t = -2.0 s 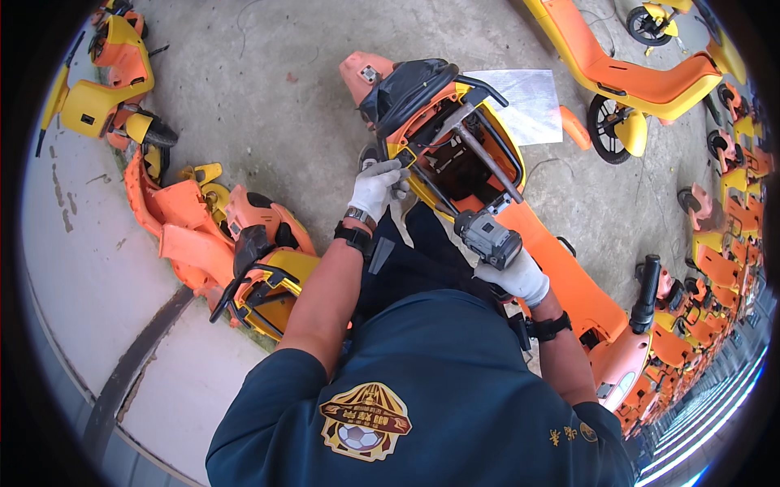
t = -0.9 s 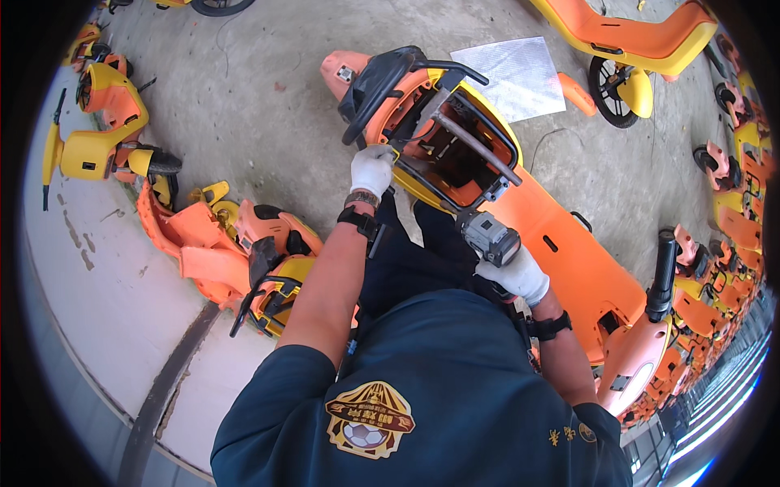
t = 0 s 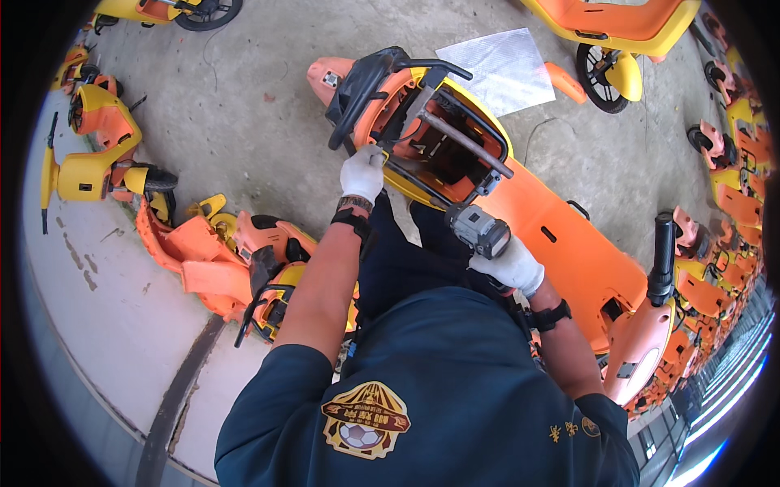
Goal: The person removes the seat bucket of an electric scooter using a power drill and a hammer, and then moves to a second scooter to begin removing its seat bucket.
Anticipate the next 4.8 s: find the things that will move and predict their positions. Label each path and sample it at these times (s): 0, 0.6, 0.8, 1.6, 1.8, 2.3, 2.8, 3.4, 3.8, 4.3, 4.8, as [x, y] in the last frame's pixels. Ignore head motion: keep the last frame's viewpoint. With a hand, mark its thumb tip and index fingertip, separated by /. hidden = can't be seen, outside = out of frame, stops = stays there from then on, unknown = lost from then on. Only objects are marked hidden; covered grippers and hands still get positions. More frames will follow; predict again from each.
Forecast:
gray cordless power drill: [480, 231] [427, 170] [429, 170] [435, 161] [436, 163] [436, 161] [434, 164] [441, 160] [439, 160] [444, 160] [437, 150]
left hand: [378, 156]/[376, 152] [319, 215]/[319, 208] [318, 228]/[319, 222] [317, 250]/[319, 247] [316, 247]/[319, 245] [314, 249]/[318, 247] [317, 251]/[319, 250] [318, 251]/[320, 250] [319, 252]/[322, 251] [321, 254]/[324, 253] [322, 257]/[325, 255]
right hand: [474, 262]/[475, 226] [423, 205]/[429, 197] [424, 202]/[431, 195] [422, 185]/[426, 166] [425, 189]/[431, 174] [431, 192]/[429, 187] [433, 190]/[430, 179] [438, 186]/[438, 173] [446, 182]/[441, 157] [449, 182]/[446, 160] [440, 180]/[442, 163]

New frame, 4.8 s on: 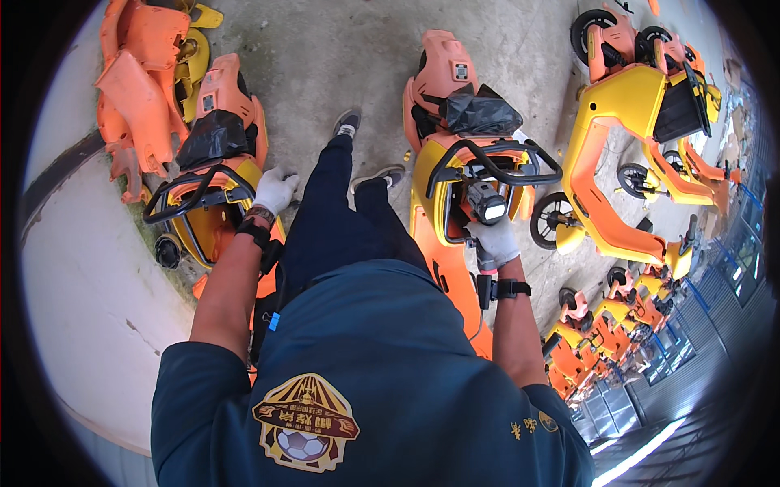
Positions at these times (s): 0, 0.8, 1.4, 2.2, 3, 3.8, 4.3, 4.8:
gray cordless power drill: [486, 205] [472, 210] [480, 209] [476, 209] [487, 204] [509, 233] [510, 217] [515, 198]
hammer with brown handle: [506, 197] [506, 197] [506, 197] [506, 197] [506, 197] [506, 197] [490, 195] [488, 212]
left hand: [295, 177]/[294, 175] [301, 177]/[298, 176] [303, 183]/[301, 183] [300, 189]/[298, 188] [354, 173]/[347, 158] [505, 181]/[501, 163] [479, 184]/[488, 158] [488, 188]/[484, 175]
right hand: [473, 224]/[477, 211] [464, 227]/[474, 205] [454, 224]/[456, 216] [486, 215]/[483, 190] [484, 219]/[484, 195] [489, 239]/[496, 227] [496, 227]/[500, 217] [503, 212]/[504, 202]

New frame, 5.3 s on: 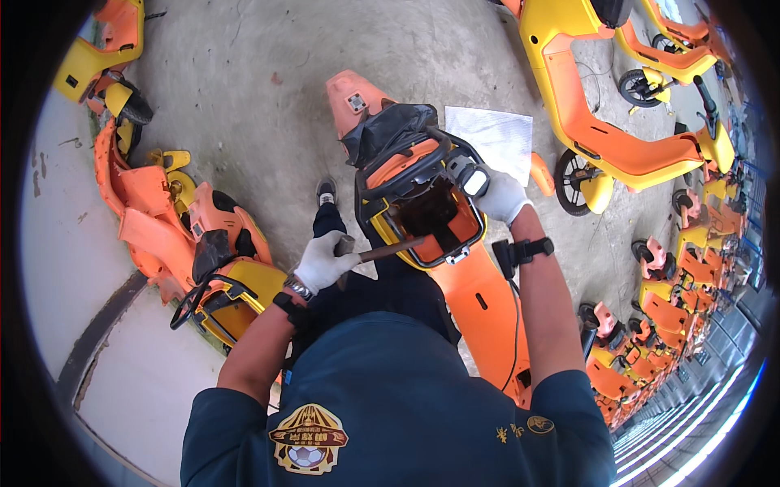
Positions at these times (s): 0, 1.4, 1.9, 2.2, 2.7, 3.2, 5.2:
gray cordless power drill: [468, 177] [484, 178] [484, 167] [490, 171] [487, 162] [450, 214] [326, 225]
hammer with brown handle: [374, 253] [277, 262] [290, 280] [289, 276] [296, 279] [286, 276] [308, 270]
left hand: [357, 257]/[346, 247] [246, 275]/[247, 271] [267, 289]/[265, 284] [268, 286]/[266, 284] [274, 292]/[271, 285] [269, 285]/[265, 283] [273, 268]/[276, 249]
right hand: [474, 193]/[474, 175] [480, 199]/[481, 184] [499, 177]/[491, 162] [494, 198]/[486, 177] [499, 182]/[492, 165] [448, 227]/[444, 201] [343, 262]/[330, 249]

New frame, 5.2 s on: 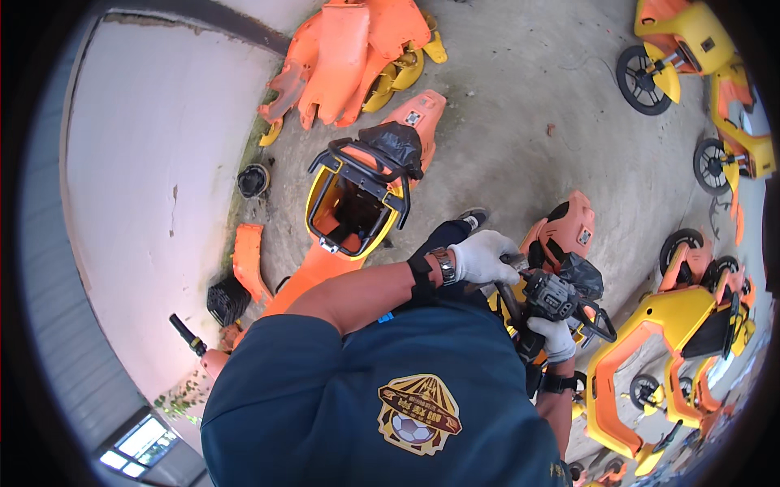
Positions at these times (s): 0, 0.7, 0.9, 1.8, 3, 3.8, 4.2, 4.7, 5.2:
gray cordless power drill: [550, 297] [588, 260] [625, 243] [606, 256] [646, 211] hidden hidden hidden [741, 217]
hammer with brown handle: [508, 298] [546, 232] [600, 214] [602, 225] hidden hidden hidden hidden hidden
black plastic seat bucket: [709, 334] [709, 334] [709, 334] [709, 334] [709, 334] [713, 322] [724, 343] hidden hidden
left hand: [516, 281]/[509, 262] [519, 207]/[524, 191] [483, 121]/[485, 116] [539, 40]/[536, 38] [735, 195]/[733, 193] [713, 311]/[707, 310] [723, 341]/[719, 335] unknown
right hand: [532, 324]/[525, 303] [561, 288]/[558, 270] [599, 245]/[597, 241] [598, 245]/[590, 256] [650, 197]/[636, 203] [692, 189]/[680, 191] [738, 225]/[730, 228] [742, 240]/[736, 246] [745, 216]/[739, 216]

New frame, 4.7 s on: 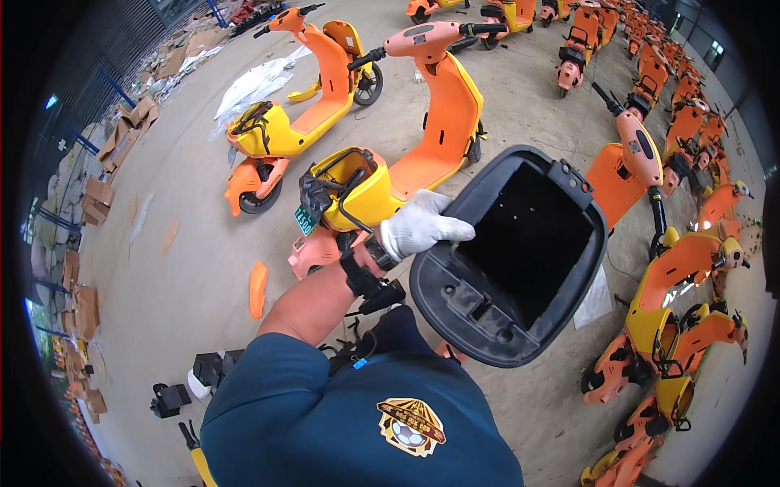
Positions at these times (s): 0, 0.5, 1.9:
gray cordless power drill: hidden [483, 437] [436, 425]
black plastic seat bucket: [512, 256] [338, 147] [323, 171]
left hand: [470, 234]/[465, 231] [319, 163]/[312, 165] [336, 168]/[333, 165]
right hand: [598, 443]/[608, 436] [479, 442]/[488, 438] [409, 428]/[421, 430]

